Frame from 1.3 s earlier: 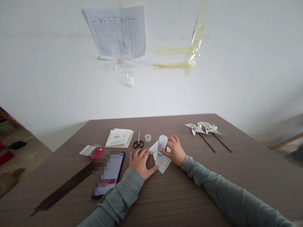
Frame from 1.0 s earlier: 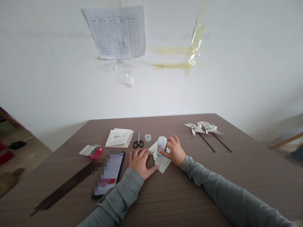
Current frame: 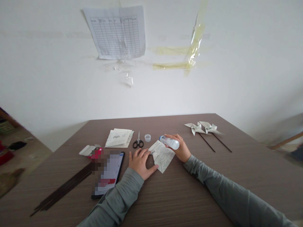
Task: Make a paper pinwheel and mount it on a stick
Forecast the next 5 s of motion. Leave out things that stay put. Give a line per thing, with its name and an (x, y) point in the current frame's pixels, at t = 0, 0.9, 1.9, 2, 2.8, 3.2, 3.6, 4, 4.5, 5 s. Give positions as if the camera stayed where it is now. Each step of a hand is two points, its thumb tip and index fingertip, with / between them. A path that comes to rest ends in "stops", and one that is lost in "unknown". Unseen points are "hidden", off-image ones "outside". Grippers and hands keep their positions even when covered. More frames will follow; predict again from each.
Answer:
small glue bottle with blue tip: (170, 143) (171, 135) (166, 133) (164, 131) (154, 131) stops
left hand: (154, 166)/(152, 153) (154, 166)/(152, 153) (151, 166)/(150, 154) (150, 166)/(149, 154) (146, 168)/(147, 154) (150, 168)/(149, 154) (155, 166)/(154, 153) (154, 166)/(154, 153) (155, 166)/(157, 155) (155, 166)/(157, 157)
right hand: (165, 145)/(162, 137) (173, 137)/(167, 135) (164, 136)/(165, 133) (162, 135)/(163, 131) (154, 135)/(153, 130) (161, 136)/(162, 131) (167, 154)/(166, 154) (165, 165)/(163, 165) (166, 167)/(164, 164) (168, 163)/(162, 161)

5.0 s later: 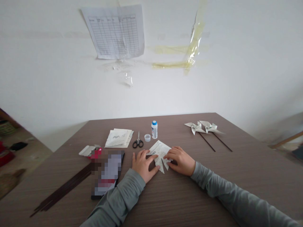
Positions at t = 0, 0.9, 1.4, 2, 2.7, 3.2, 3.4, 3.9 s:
right hand: (168, 163)/(162, 161) (166, 156)/(160, 156) (165, 156)/(162, 158) (165, 156)/(160, 156) (165, 157)/(160, 157) stops

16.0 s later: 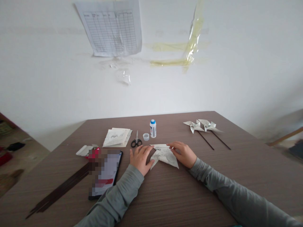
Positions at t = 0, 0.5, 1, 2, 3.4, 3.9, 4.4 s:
small glue bottle with blue tip: (153, 129) (153, 129) (153, 129) (153, 129) (153, 129) (152, 129) (168, 130)
left hand: (149, 160)/(153, 146) (151, 157)/(152, 145) (156, 163)/(157, 151) (155, 166)/(158, 156) (153, 166)/(156, 153) (154, 167)/(155, 152) (155, 164)/(155, 153)
right hand: (171, 150)/(164, 148) (169, 156)/(164, 155) (168, 158)/(162, 152) (168, 158)/(159, 153) (161, 135)/(151, 131) (158, 134)/(147, 131) (171, 135)/(162, 132)

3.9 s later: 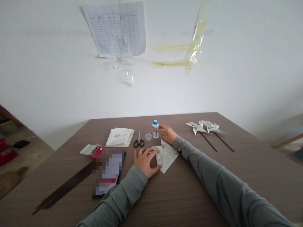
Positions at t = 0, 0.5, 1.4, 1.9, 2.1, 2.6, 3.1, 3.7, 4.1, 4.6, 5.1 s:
small glue bottle with blue tip: (155, 129) (171, 131) (177, 135) (175, 136) (170, 141) (167, 143) (167, 143) (167, 142) (176, 136) (176, 135) hidden
right hand: (161, 134)/(151, 131) (175, 136)/(165, 132) (182, 135)/(171, 132) (169, 139)/(175, 143) (165, 143)/(170, 146) (163, 146)/(167, 148) (162, 146)/(167, 148) (162, 145)/(167, 147) (170, 136)/(171, 139) (170, 137)/(168, 134) unknown

